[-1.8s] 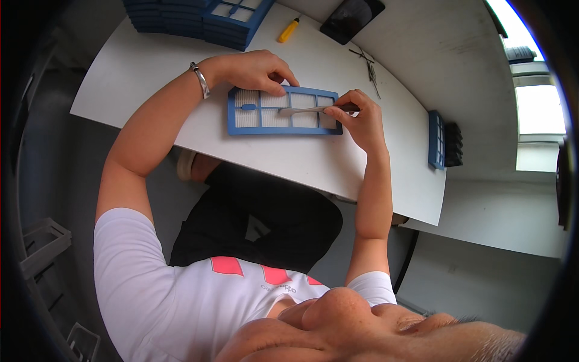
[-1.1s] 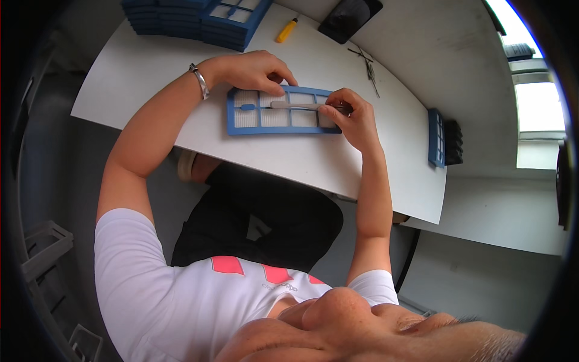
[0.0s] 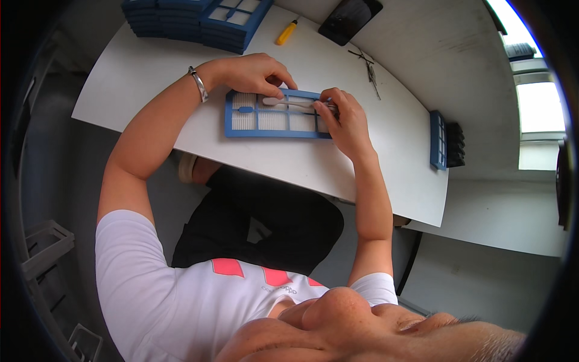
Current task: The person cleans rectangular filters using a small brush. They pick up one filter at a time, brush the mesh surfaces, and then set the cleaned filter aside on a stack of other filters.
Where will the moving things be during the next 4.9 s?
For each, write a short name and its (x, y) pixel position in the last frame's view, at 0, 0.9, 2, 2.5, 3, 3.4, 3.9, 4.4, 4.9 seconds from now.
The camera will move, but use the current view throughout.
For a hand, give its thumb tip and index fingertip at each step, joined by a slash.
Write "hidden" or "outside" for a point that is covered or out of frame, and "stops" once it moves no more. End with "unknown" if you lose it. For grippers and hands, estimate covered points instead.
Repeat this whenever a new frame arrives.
blue rectangular filter: (282, 113) (281, 114) (277, 143) (274, 145) (278, 146) (287, 149) (292, 147) (290, 139) (291, 141)
small white brush: (299, 104) (293, 109) (300, 123) (303, 122) (300, 129) (309, 136) (312, 132) (305, 124) (302, 123)
left hand: (281, 100)/(290, 90) (281, 100)/(290, 90) (276, 126)/(289, 117) (272, 128)/(285, 121) (277, 130)/(287, 121) (285, 130)/(295, 123) (287, 130)/(300, 120) (286, 129)/(299, 114) (288, 129)/(298, 116)
right hand: (314, 105)/(321, 105) (308, 106)/(320, 105) (314, 120)/(326, 117) (318, 118)/(330, 117) (313, 122)/(324, 119) (317, 122)/(328, 120) (315, 126)/(329, 120) (311, 121)/(324, 116) (312, 121)/(325, 115)

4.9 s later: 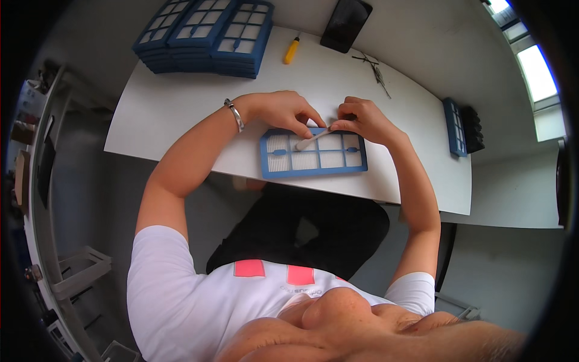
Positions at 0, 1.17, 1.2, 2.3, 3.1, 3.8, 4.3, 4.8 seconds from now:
small white brush: (323, 133) (331, 134) (330, 135) (321, 137) (319, 139) (321, 136) (312, 138) (303, 144)
right hand: (331, 129)/(343, 122) (343, 133)/(356, 127) (344, 133)/(358, 128) (335, 137)/(351, 130) (333, 140)/(350, 133) (335, 137)/(350, 132) (328, 140)/(344, 136) (320, 146)/(335, 141)

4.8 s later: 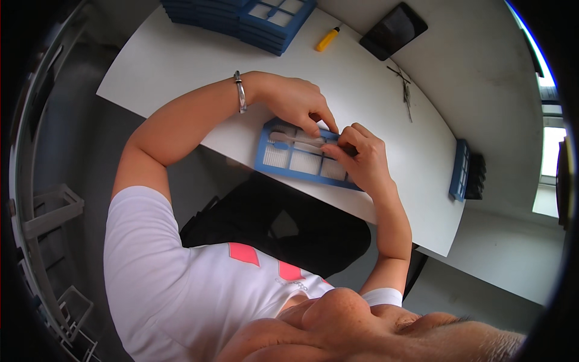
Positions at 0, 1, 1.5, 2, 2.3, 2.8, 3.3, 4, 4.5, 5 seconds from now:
small white brush: (308, 141) (318, 153) (299, 153) (299, 165) (301, 153) (308, 154) (313, 163) (331, 147) (329, 149) (324, 149)
right hand: (325, 148)/(342, 148) (334, 157)/(352, 155) (318, 159)/(336, 156) (316, 167)/(333, 163) (321, 156)/(338, 154) (324, 159)/(340, 157) (329, 166)/(346, 163) (346, 151)/(361, 151) (343, 151)/(360, 149) (338, 151)/(354, 148)

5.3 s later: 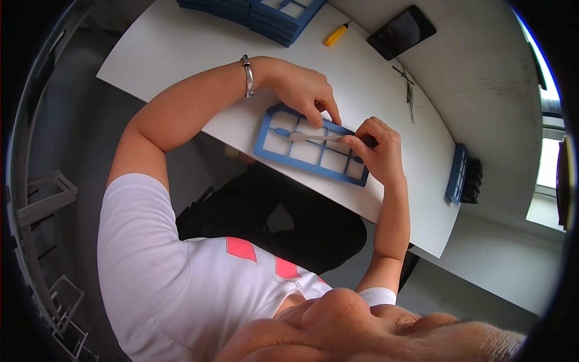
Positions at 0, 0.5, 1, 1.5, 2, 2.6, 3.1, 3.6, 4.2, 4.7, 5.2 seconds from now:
small white brush: (327, 138) (337, 131) (341, 142) (338, 140) (338, 134) (337, 129) (350, 133) (347, 134) (352, 139) (335, 139) (336, 141)
right hand: (342, 140)/(357, 140) (348, 136)/(365, 139) (354, 146)/(370, 148) (349, 144)/(365, 145) (351, 138)/(365, 137) (351, 133)/(367, 135) (363, 135)/(377, 137) (359, 138)/(372, 140) (363, 143)/(377, 144) (354, 148)/(352, 139) (357, 150)/(352, 142)

